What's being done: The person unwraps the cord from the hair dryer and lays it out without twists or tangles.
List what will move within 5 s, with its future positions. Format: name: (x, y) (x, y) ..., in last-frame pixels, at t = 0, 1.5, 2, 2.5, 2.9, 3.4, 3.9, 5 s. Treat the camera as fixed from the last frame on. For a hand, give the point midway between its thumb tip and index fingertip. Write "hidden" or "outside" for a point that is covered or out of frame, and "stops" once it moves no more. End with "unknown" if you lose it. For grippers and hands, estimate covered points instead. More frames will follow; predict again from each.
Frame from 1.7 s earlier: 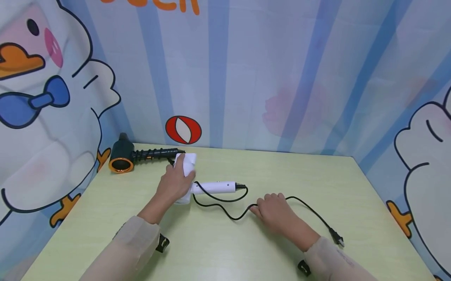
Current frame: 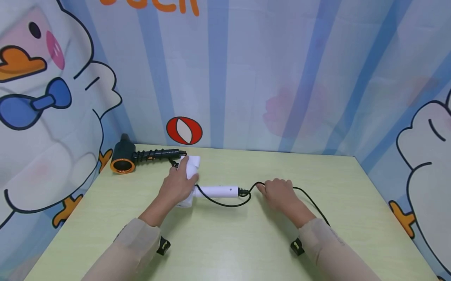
right hand: (261, 186) (262, 174) (263, 180) (260, 190) (259, 194) (258, 200) (250, 221) (287, 195)

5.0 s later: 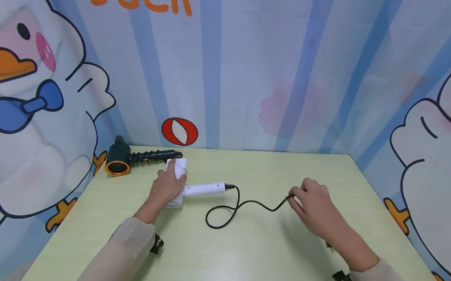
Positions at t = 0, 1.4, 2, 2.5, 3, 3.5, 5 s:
white hair dryer with black cord: (190, 190) (164, 194) (155, 195) (154, 194) (154, 193) (163, 196) (194, 192)
left hand: (182, 165) (158, 170) (149, 171) (147, 171) (149, 170) (162, 169) (192, 165)
right hand: (283, 195) (343, 185) (354, 192) (344, 191) (345, 192) (336, 192) (344, 195)

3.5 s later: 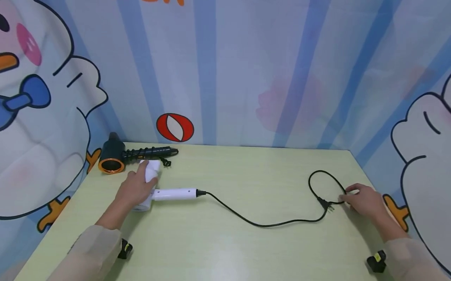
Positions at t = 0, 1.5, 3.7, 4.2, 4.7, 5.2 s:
white hair dryer with black cord: (159, 194) (191, 190) (213, 164) (213, 163) (212, 162) (208, 163)
left hand: (157, 167) (188, 162) (205, 146) (204, 145) (203, 145) (208, 160)

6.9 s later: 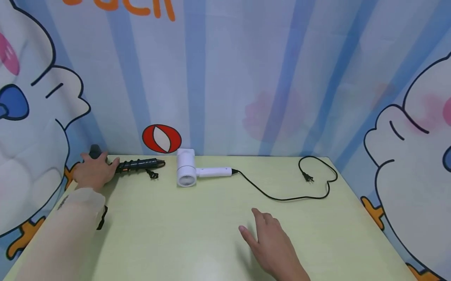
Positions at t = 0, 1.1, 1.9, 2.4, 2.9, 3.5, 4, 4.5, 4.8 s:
dark green hair dryer with orange ring: (118, 167) (121, 176) (136, 216) (176, 222) (202, 218) (206, 216) stops
left hand: (120, 154) (121, 163) (135, 197) (174, 203) (195, 198) (199, 198) stops
right hand: (244, 211) (250, 209) (251, 209) (241, 213) (231, 218) (230, 219) (230, 227) stops

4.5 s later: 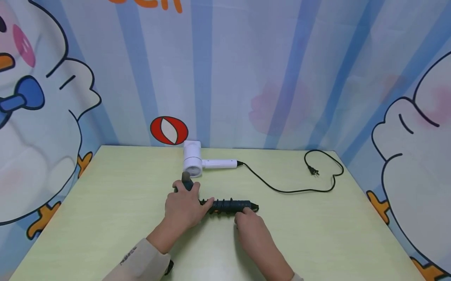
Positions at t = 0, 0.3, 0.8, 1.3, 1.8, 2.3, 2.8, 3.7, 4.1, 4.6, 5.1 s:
dark green hair dryer with orange ring: (212, 206) (210, 206) (209, 205) (208, 204) (206, 203) (206, 201) (204, 200) (203, 203) (203, 205) (204, 209) (204, 209)
left hand: (206, 189) (203, 186) (198, 183) (199, 184) (197, 180) (199, 179) (197, 177) (196, 180) (196, 180) (199, 183) (200, 185)
right hand: (236, 218) (236, 217) (239, 214) (238, 214) (239, 218) (237, 214) (240, 213) (253, 207) (257, 205) (260, 194) (260, 190)

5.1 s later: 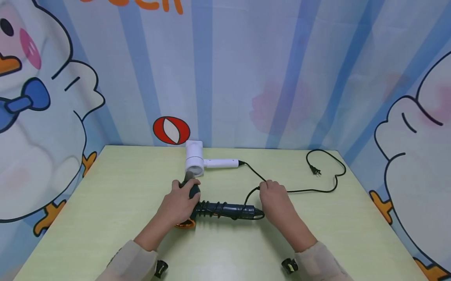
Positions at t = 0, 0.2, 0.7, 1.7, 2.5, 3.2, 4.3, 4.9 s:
dark green hair dryer with orange ring: (206, 208) (207, 208) (206, 205) (203, 199) (199, 190) (199, 190) (201, 193) (201, 198)
left hand: (201, 184) (202, 183) (201, 180) (196, 175) (191, 168) (192, 167) (193, 170) (193, 173)
right hand: (261, 189) (261, 188) (255, 187) (253, 192) (250, 211) (254, 211) (266, 202) (266, 195)

